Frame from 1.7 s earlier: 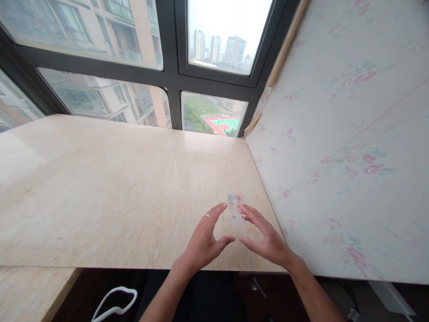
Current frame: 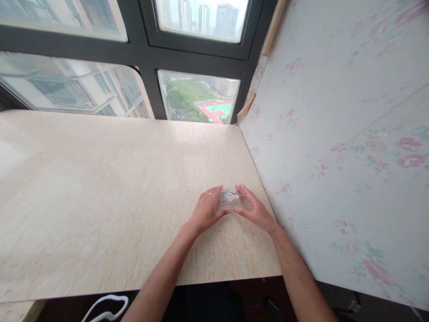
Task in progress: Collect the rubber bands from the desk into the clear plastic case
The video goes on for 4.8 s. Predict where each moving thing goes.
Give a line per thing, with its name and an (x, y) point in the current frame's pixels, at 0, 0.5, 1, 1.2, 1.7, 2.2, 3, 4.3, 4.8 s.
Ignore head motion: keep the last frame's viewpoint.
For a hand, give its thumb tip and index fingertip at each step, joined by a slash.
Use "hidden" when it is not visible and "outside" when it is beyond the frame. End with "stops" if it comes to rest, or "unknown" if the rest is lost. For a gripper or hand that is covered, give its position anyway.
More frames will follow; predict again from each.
clear plastic lid: (230, 199) (231, 200) (230, 212) (230, 218) (227, 223) (226, 220) (230, 197) stops
left hand: (229, 211)/(225, 187) (230, 213)/(223, 185) (227, 229)/(216, 201) (227, 236)/(217, 210) (232, 235)/(217, 210) (221, 229)/(218, 203) (227, 206)/(225, 182) (226, 208)/(224, 185) (227, 209)/(225, 188)
right hand: (236, 208)/(239, 184) (237, 211)/(242, 184) (236, 226)/(253, 191) (232, 230)/(254, 195) (231, 232)/(254, 205) (232, 238)/(245, 202) (236, 205)/(241, 181) (235, 207)/(239, 185) (235, 207)/(237, 187)

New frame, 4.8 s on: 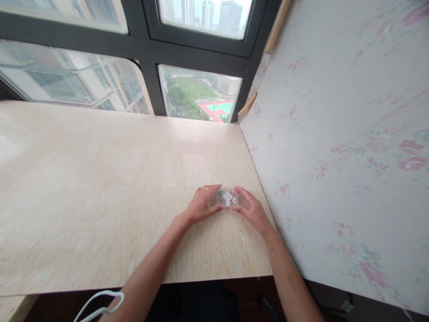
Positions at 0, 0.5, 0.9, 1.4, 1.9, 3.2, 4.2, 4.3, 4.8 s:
clear plastic lid: (227, 197) (227, 197) (226, 199) (226, 199) (226, 199) (225, 199) (238, 198) stops
clear plastic case with rubber bands: (227, 199) (227, 199) (227, 199) (227, 199) (227, 199) (225, 201) (237, 202) stops
left hand: (224, 208)/(223, 187) (224, 208)/(223, 187) (224, 209)/(223, 189) (224, 209)/(222, 190) (224, 210)/(222, 189) (221, 212)/(219, 191) (216, 204)/(214, 193) (215, 203)/(214, 194) (212, 201)/(214, 198)
right hand: (233, 206)/(235, 186) (232, 208)/(234, 187) (232, 208)/(233, 187) (232, 209)/(234, 187) (232, 208)/(233, 187) (234, 209)/(227, 188) (242, 208)/(252, 191) (241, 207)/(252, 190) (239, 206)/(248, 189)

